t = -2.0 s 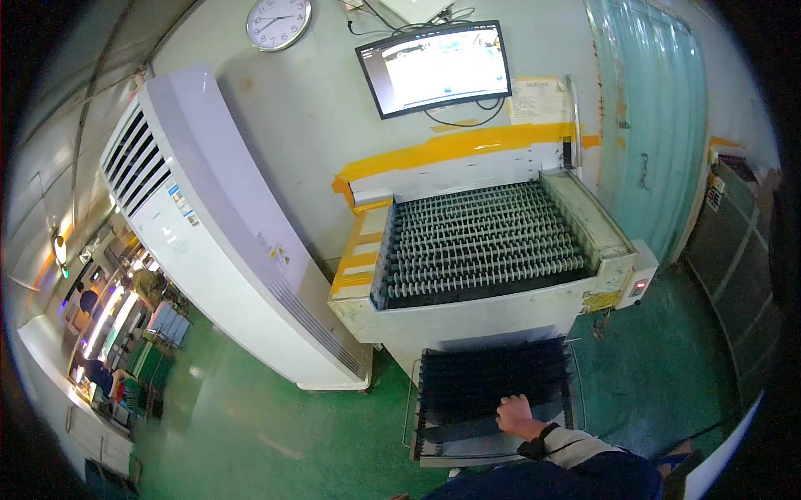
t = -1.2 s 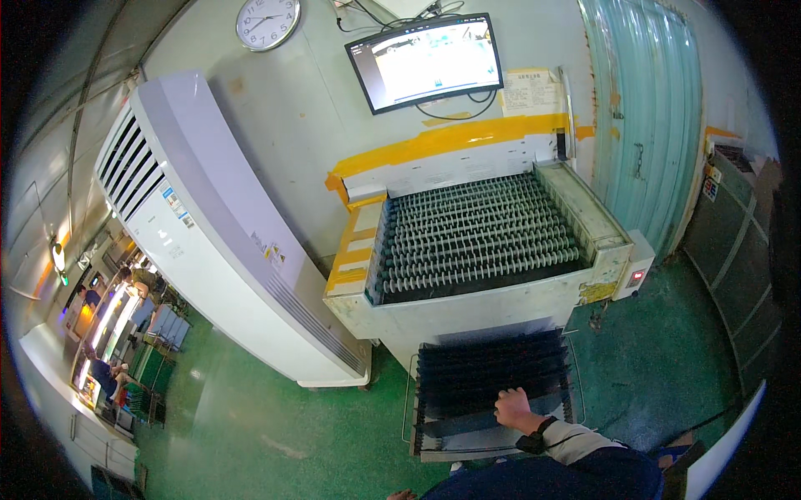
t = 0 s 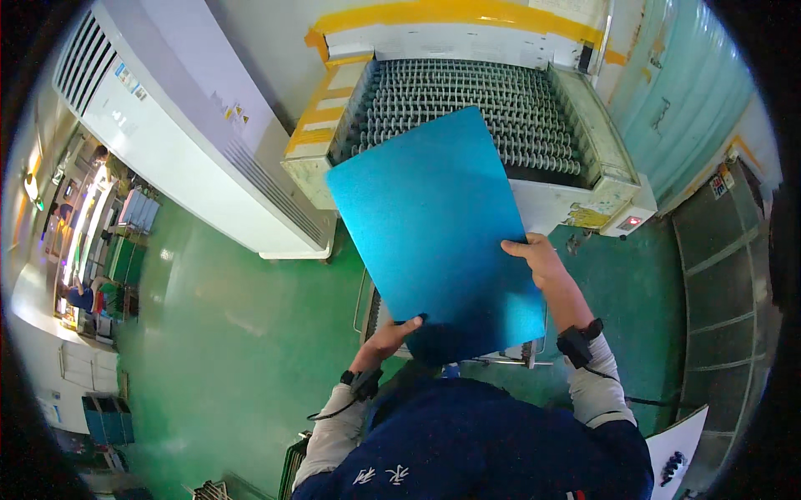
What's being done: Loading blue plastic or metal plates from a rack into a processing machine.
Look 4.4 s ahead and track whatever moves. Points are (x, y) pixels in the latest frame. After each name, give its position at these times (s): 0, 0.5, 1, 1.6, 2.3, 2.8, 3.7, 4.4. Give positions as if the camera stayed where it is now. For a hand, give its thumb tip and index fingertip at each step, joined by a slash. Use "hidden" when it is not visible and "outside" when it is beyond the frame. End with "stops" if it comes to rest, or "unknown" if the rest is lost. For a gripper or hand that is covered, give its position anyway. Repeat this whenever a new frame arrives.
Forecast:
blue rectangular plate: (438, 234) (468, 211) (525, 184) (477, 118) (464, 88) (465, 77) stops
blue rectangular plate: (432, 240) (372, 212) (397, 156) (420, 178) (426, 172) (442, 146) (604, 114) (604, 114)
left hand: (418, 317)/(418, 301) (382, 259)/(387, 257) (371, 194)/(376, 195) (402, 240)/(408, 245) (445, 264)/(448, 264) (468, 214)/(478, 218) (496, 173)/(492, 172) (485, 169)/(482, 147)
right hand: (504, 243)/(502, 241) (522, 192)/(515, 197) (571, 161)/(573, 163) (511, 134)/(511, 131) (458, 119)/(468, 106) (472, 116)/(479, 104) (607, 255)/(603, 258) (619, 242)/(608, 246)

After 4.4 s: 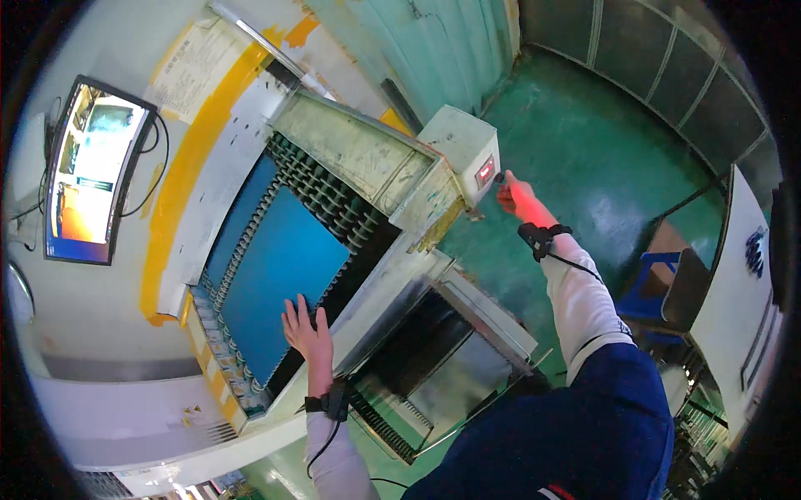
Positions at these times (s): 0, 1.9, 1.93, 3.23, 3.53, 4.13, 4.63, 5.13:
left hand: (321, 311)/(300, 298) (410, 404)/(399, 401) (410, 404)/(400, 400) (421, 401)/(403, 396) stops

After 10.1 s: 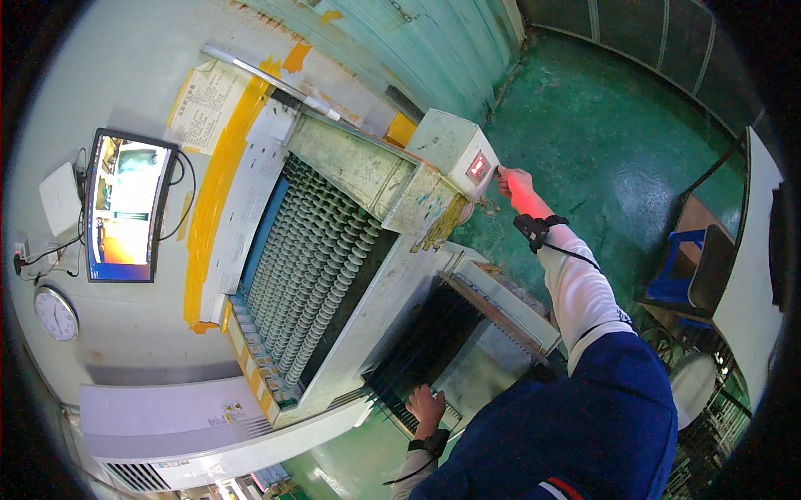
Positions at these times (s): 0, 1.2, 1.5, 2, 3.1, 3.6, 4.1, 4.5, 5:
left hand: (441, 394)/(428, 388) (442, 394)/(425, 387) (442, 394)/(426, 388) (441, 394)/(426, 387) (445, 391)/(432, 386) (443, 383)/(435, 376) (434, 402)/(418, 396) (452, 431)/(438, 429) (448, 429)/(438, 425)
right hand: (499, 165)/(500, 172) (498, 164)/(499, 171) (499, 166)/(499, 172) (499, 165)/(498, 171) (466, 249)/(473, 257) (455, 355)/(447, 345) (454, 365)/(440, 355) (462, 370)/(435, 360) (465, 375)/(444, 362)

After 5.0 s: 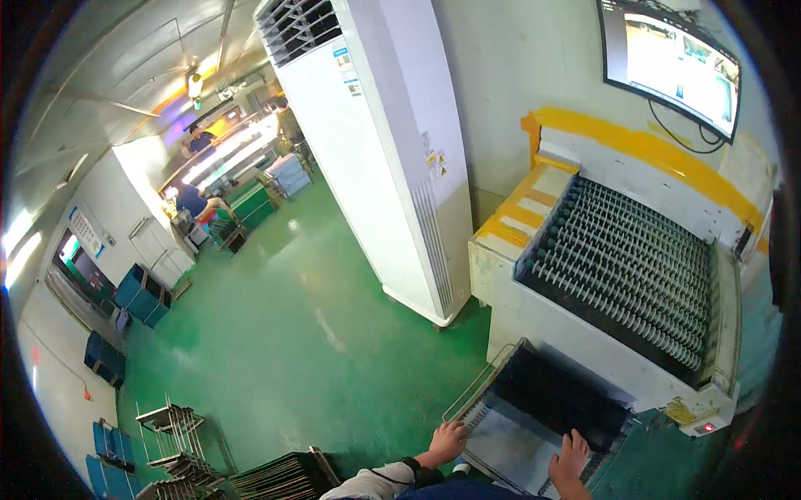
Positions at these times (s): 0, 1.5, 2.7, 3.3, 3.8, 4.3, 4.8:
blue rectangular plate: (526, 425) (565, 389) (653, 235) stops
left hand: (464, 441)/(466, 428) (461, 433)/(463, 416) (457, 439)/(455, 416) (461, 439)/(456, 413) (461, 437)/(459, 412) stops
right hand: (555, 458)/(568, 438) (614, 413)/(623, 403) (630, 282)/(624, 285) (564, 409)/(563, 404) (550, 430)/(555, 426) (553, 429)/(556, 426) (563, 427)/(562, 424)

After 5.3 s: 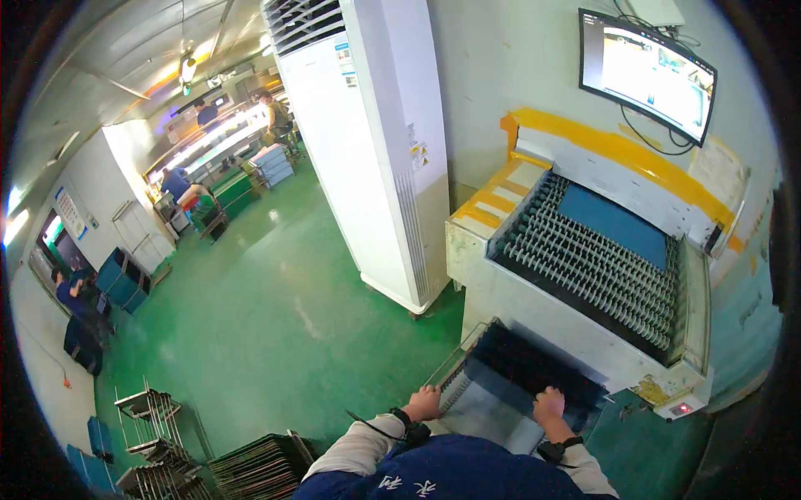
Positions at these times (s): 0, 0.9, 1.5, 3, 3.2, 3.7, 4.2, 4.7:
blue rectangular plate: (526, 381) (547, 356) (557, 335) (638, 330) (641, 320) (641, 304) (642, 301) (645, 292)
blue rectangular plate: hidden (544, 360) (551, 339) (554, 276) (557, 269) (563, 255) (567, 254) (568, 248)
left hand: (439, 411)/(436, 390) (451, 397)/(444, 388) (487, 379)/(492, 383) (478, 298)/(481, 298) (488, 292)/(490, 288) (497, 276)/(499, 275) (501, 278)/(503, 282) (487, 321)/(490, 330)
right hand: (536, 404)/(539, 402) (586, 375)/(598, 377) (600, 352)/(597, 349) (639, 399)/(635, 392) (642, 383)/(639, 379) (648, 363)/(643, 367) (646, 361)/(640, 367) (641, 360)/(633, 366)

